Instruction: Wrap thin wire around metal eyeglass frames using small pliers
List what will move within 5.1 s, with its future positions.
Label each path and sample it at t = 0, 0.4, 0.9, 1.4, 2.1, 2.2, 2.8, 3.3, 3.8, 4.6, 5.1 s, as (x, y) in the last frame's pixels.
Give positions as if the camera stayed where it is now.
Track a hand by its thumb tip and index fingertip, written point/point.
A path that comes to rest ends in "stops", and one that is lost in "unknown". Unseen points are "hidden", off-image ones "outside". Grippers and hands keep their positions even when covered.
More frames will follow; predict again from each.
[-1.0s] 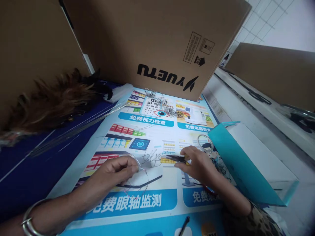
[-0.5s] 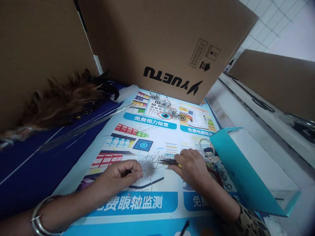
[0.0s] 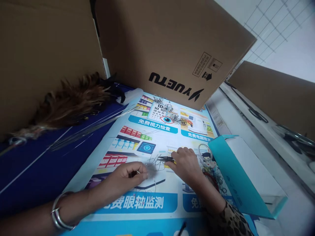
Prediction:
small needle-nose pliers: (168, 159) (166, 162) (173, 160) (173, 162) (169, 169) (168, 170) (169, 169) (173, 170) (175, 168) (172, 172) (172, 172)
thin silver wire frame piece: (150, 170) (151, 170) (153, 169) (154, 171) (154, 173) (154, 173) (154, 177) (161, 181) (168, 173) (158, 172) (158, 170)
left hand: (148, 174)/(145, 179) (148, 174)/(145, 180) (149, 174)/(145, 181) (151, 177)/(147, 183) (153, 179)/(151, 184) (153, 178)/(149, 186) (150, 170)/(148, 179) (160, 168)/(160, 176) (166, 169)/(161, 178) (159, 167)/(157, 177) (158, 166)/(156, 177)
right hand: (167, 162)/(174, 158) (166, 166)/(173, 163) (175, 164)/(182, 163) (175, 166)/(182, 165) (176, 170)/(176, 167) (175, 171)/(176, 167) (166, 176)/(170, 167) (170, 176)/(172, 170) (173, 174)/(174, 173) (169, 178)/(174, 174) (170, 178)/(175, 174)

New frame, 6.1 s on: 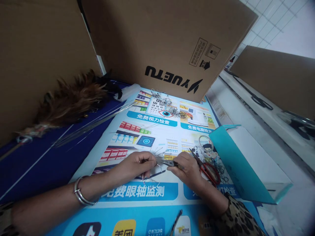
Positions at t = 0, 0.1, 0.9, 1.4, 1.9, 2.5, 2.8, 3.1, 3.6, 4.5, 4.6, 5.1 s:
small needle-nose pliers: (171, 163) (171, 163) (173, 161) (170, 163) (167, 166) stops
left hand: (158, 162)/(156, 168) (157, 163)/(156, 168) (156, 158)/(154, 166) (156, 161)/(153, 169) (157, 164)/(153, 171) (158, 164)/(154, 171) (158, 164)/(154, 172) (158, 165)/(154, 173) (157, 168)/(151, 175) (155, 163)/(152, 170) (155, 163)/(153, 169) (155, 166)/(155, 168)
right hand: (168, 169)/(173, 166) (168, 168)/(173, 165) (170, 166)/(174, 162) (169, 167)/(175, 161) (168, 170)/(173, 163) (169, 169)/(175, 163) (168, 171)/(174, 164) (168, 171)/(175, 165) (167, 173)/(175, 167) (165, 174)/(172, 172) (166, 172)/(171, 173) (167, 172)/(173, 177)

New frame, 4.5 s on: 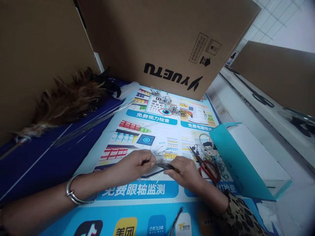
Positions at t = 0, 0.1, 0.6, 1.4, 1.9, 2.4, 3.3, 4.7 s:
left hand: (155, 162)/(152, 169) (156, 162)/(153, 168) (155, 165)/(156, 166) (155, 166)/(153, 170) (153, 169)/(153, 173) (154, 168)/(153, 171) (158, 164)/(157, 165) (154, 164)/(154, 168)

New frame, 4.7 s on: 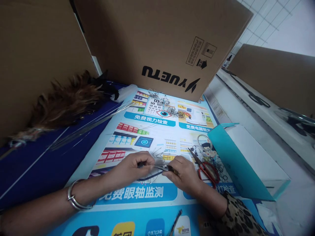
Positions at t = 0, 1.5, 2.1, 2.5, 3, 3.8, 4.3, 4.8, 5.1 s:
left hand: (152, 166)/(151, 171) (153, 166)/(152, 170) (153, 163)/(151, 167) (152, 159)/(150, 163) (154, 159)/(150, 165) (154, 160)/(151, 165) (154, 159)/(151, 166) (154, 161)/(155, 162) (155, 160)/(155, 160)
right hand: (164, 174)/(170, 170) (164, 173)/(170, 170) (165, 172)/(171, 168) (169, 168)/(174, 165) stops

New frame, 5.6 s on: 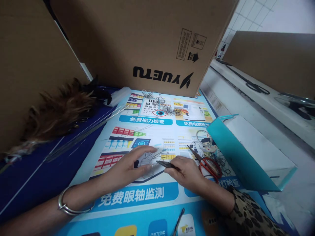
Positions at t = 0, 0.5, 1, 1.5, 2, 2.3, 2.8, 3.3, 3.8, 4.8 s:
small needle-nose pliers: (167, 165) (168, 165) (166, 167) (167, 164) (152, 170) (147, 168) (152, 163) (150, 166) (153, 164) (155, 167)
thin silver wire frame piece: (152, 161) (154, 162) (153, 163) (146, 163) (138, 160) (135, 163) (137, 164) stops
left hand: (151, 165)/(157, 151) (151, 165)/(157, 164) (152, 167)/(151, 172) (147, 154)/(146, 160) (137, 148)/(139, 152) (133, 148)/(137, 151) (133, 149)/(138, 153) (135, 150)/(138, 155) stops
right hand: (166, 170)/(171, 169) (166, 170)/(172, 171) (165, 172)/(173, 175) (162, 171)/(170, 171) (141, 179)/(146, 170) (135, 180)/(141, 166) (140, 170)/(144, 163) (136, 175)/(141, 170) (138, 173)/(142, 165) (144, 172)/(142, 168)

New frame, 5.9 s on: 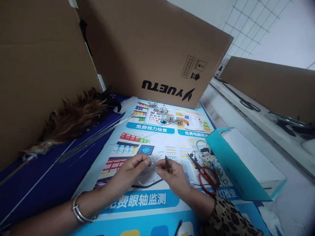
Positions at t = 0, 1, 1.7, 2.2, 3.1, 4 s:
left hand: (150, 159)/(150, 166) (152, 163)/(150, 170) (153, 164)/(151, 169) (153, 165)/(152, 170) (152, 165)/(153, 168) (153, 168)/(155, 171)

